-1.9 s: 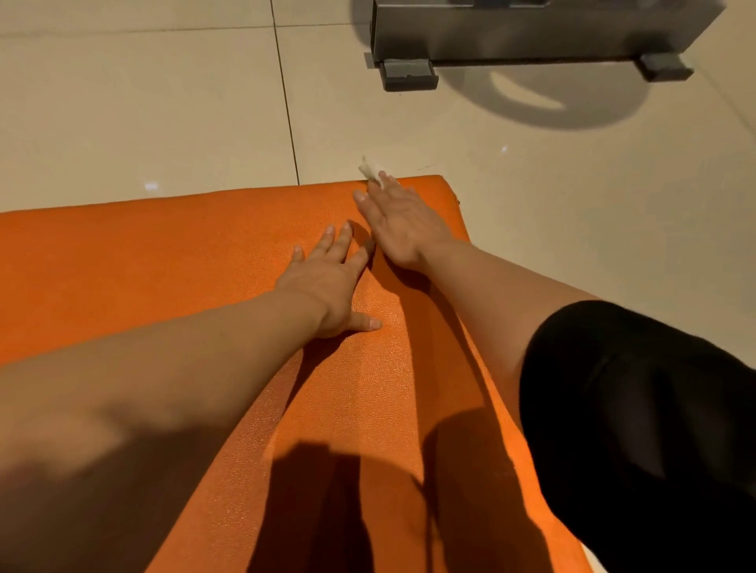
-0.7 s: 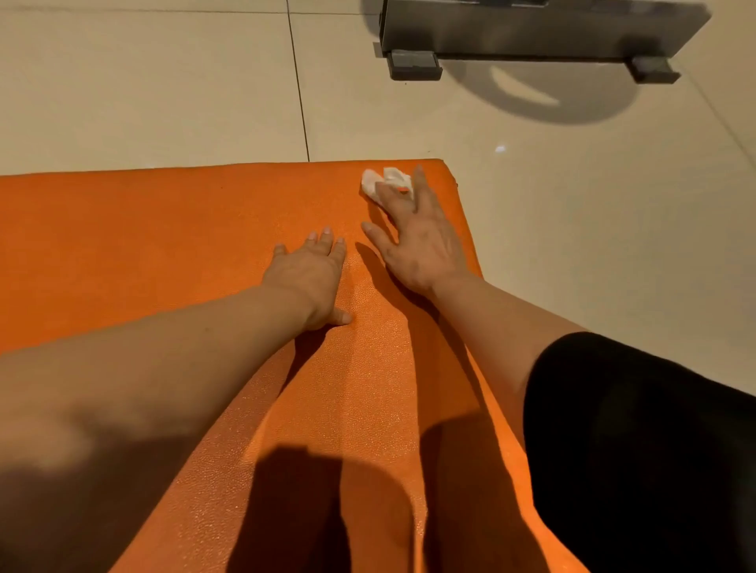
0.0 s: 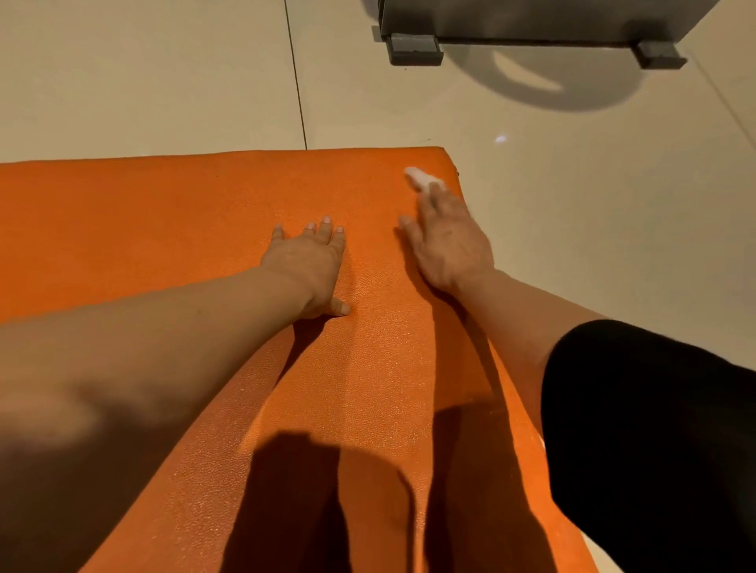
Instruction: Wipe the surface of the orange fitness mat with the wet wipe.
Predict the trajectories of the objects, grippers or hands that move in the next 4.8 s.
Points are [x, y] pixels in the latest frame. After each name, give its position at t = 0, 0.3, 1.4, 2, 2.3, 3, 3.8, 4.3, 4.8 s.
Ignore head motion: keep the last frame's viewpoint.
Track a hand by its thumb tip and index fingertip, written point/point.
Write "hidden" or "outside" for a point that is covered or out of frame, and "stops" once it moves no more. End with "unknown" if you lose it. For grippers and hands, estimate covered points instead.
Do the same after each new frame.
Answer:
white wet wipe: [423, 180] [392, 195] [416, 242] [451, 278] [420, 290] [412, 269] [457, 282] [425, 318] [421, 344]
left hand: [347, 310]/[340, 221] [349, 309]/[340, 219] [376, 375]/[362, 296] [380, 451]/[357, 334] [381, 453]/[359, 333] [380, 449]/[359, 335] [377, 450]/[357, 335] [380, 450]/[358, 333] [373, 439]/[406, 381]
right hand: [408, 215]/[427, 185] [374, 242]/[390, 204] [391, 284]/[415, 249] [456, 331]/[453, 290] [438, 325]/[431, 314] [415, 311]/[411, 289] [472, 297]/[467, 282] [427, 355]/[423, 333] [431, 360]/[434, 349]

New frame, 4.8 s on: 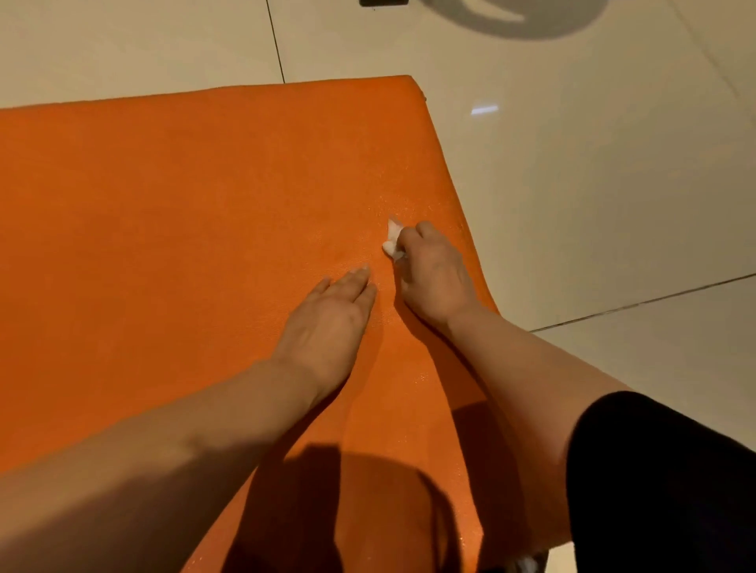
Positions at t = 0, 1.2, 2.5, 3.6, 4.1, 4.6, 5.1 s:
white wet wipe: [393, 240] [405, 297] [426, 362] [474, 420] [514, 451] [558, 470] [582, 497]
left hand: [354, 315]/[380, 266] [377, 356]/[371, 304] [419, 415]/[418, 376] [447, 466]/[449, 407] [481, 527]/[452, 415] [478, 512]/[454, 413] [474, 520]/[456, 416]
right hand: [403, 251]/[406, 245] [409, 311]/[406, 294] [438, 371]/[438, 366] [479, 434]/[477, 416] [514, 466]/[515, 443] [554, 487]/[558, 462] [582, 510]/[580, 478]

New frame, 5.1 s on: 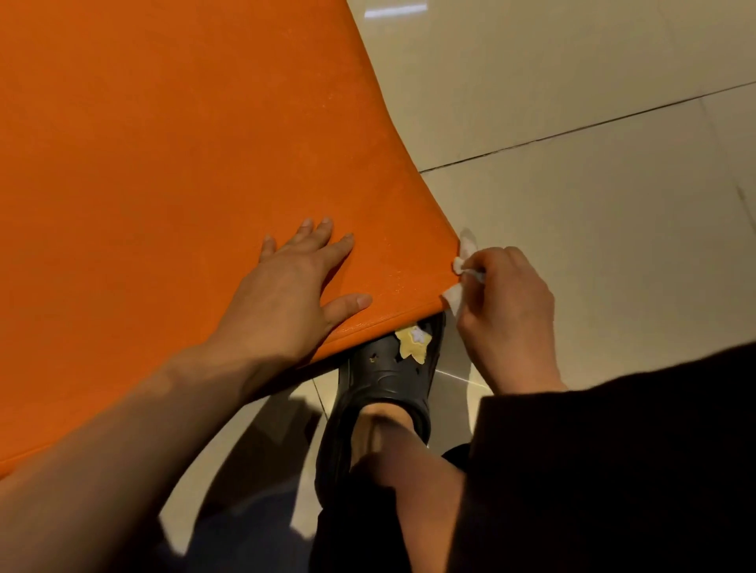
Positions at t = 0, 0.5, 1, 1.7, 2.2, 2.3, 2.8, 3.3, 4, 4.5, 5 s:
white wet wipe: [462, 269] [392, 265] [330, 238] [331, 177] [311, 133] [301, 142] [251, 123] [232, 72] outside outside outside
left hand: [370, 294]/[354, 218] [325, 320]/[315, 236] [283, 279]/[277, 219] [273, 242]/[264, 187] [273, 216]/[245, 157] [262, 204]/[236, 148] [241, 156]/[219, 103] [231, 117]/[211, 59] [211, 39]/outside outside outside
right hand: [461, 278]/[461, 256] [397, 271]/[395, 256] [325, 284]/[323, 257] [333, 180]/[335, 183] [323, 143]/[314, 137] [300, 151]/[296, 145] [266, 133]/[260, 134] [243, 81]/[245, 87] outside outside outside

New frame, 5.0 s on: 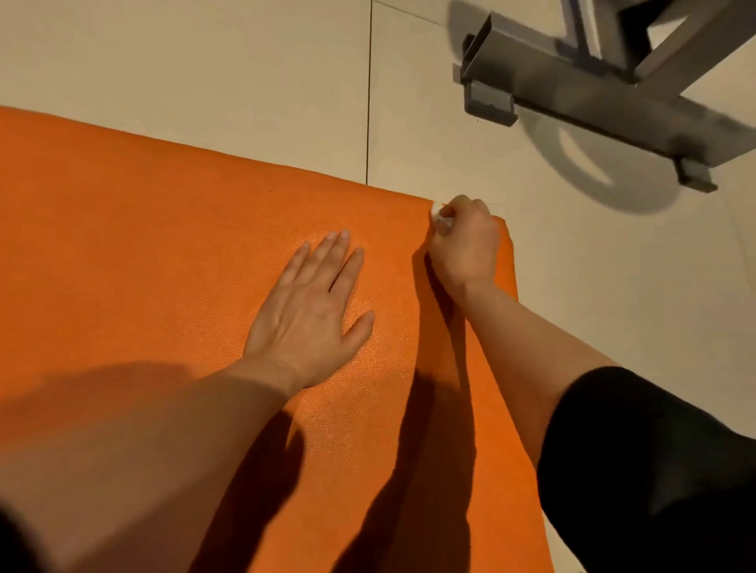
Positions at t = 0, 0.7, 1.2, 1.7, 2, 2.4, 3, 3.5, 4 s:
white wet wipe: [439, 214] [326, 174] [353, 185] [381, 206] [310, 233] [348, 253] [420, 281] [373, 311] [373, 329]
left hand: [373, 306]/[354, 247] [297, 272]/[277, 198] [299, 274]/[282, 198] [283, 294]/[284, 216] [289, 318]/[287, 237] [284, 338]/[294, 260] [275, 390]/[296, 309] [270, 430]/[293, 340] [270, 467]/[296, 360]
right hand: [446, 214]/[444, 216] [338, 178]/[335, 178] [370, 195]/[367, 195] [391, 229]/[390, 216] [326, 248]/[325, 238] [356, 268]/[360, 252] [424, 299]/[431, 285] [373, 335]/[379, 318] [381, 349]/[381, 340]

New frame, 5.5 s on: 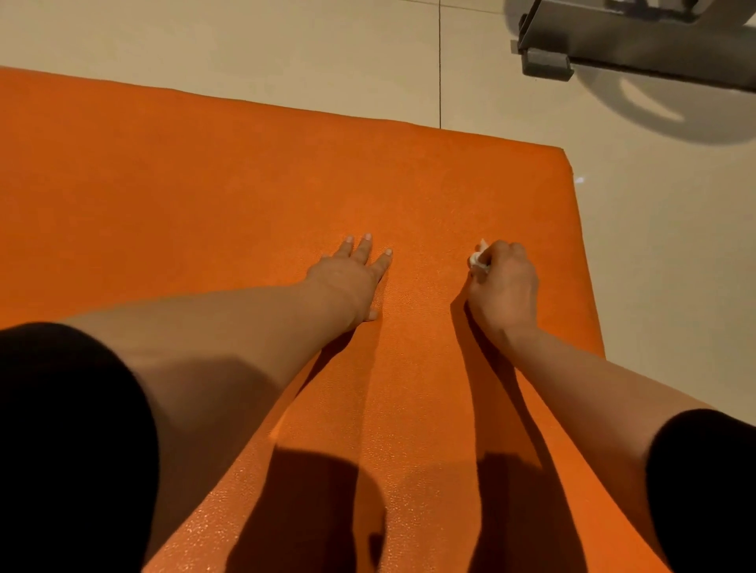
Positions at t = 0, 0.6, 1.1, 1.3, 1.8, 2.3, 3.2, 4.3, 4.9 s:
white wet wipe: [478, 258] [468, 271] [501, 291] [406, 336] [451, 346] [504, 414] [493, 546] outside outside
left hand: [376, 311]/[387, 243] [372, 307]/[385, 249] [392, 371]/[392, 317] [391, 376]/[393, 323] [385, 408]/[388, 341] [370, 549]/[380, 466] outside/[379, 523] outside outside
right hand: [488, 258]/[491, 256] [478, 281]/[478, 270] [513, 303]/[511, 294] [421, 340]/[418, 338] [467, 356]/[469, 349] [517, 425]/[518, 419] [501, 548]/[505, 552] outside outside

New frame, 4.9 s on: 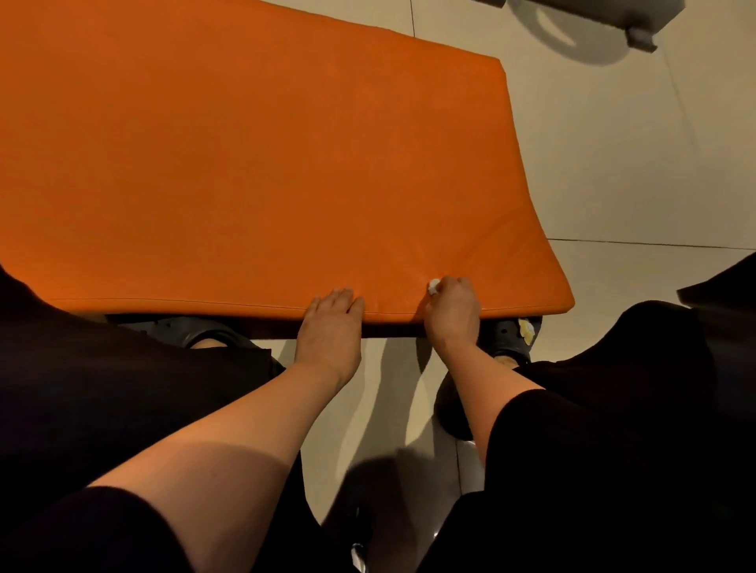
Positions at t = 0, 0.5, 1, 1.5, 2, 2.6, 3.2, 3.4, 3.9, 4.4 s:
white wet wipe: [433, 286] [452, 260] [438, 251] [423, 238] [388, 241] [404, 181] [401, 227] [409, 162] [405, 151] [397, 156]
left hand: [352, 320]/[359, 282] [365, 288]/[368, 268] [373, 278]/[369, 252] [374, 277]/[372, 248] [380, 251]/[369, 226] [383, 231]/[371, 205] [388, 217]/[375, 187] [387, 213]/[373, 184] [386, 205]/[370, 175] [383, 204]/[371, 181]
right hand: [442, 290]/[444, 289] [462, 261]/[463, 265] [444, 252]/[443, 253] [428, 240]/[428, 244] [399, 248]/[402, 250] [414, 178]/[415, 185] [410, 234]/[411, 238] [413, 155]/[420, 162] [408, 147]/[413, 155] [398, 159]/[401, 163]

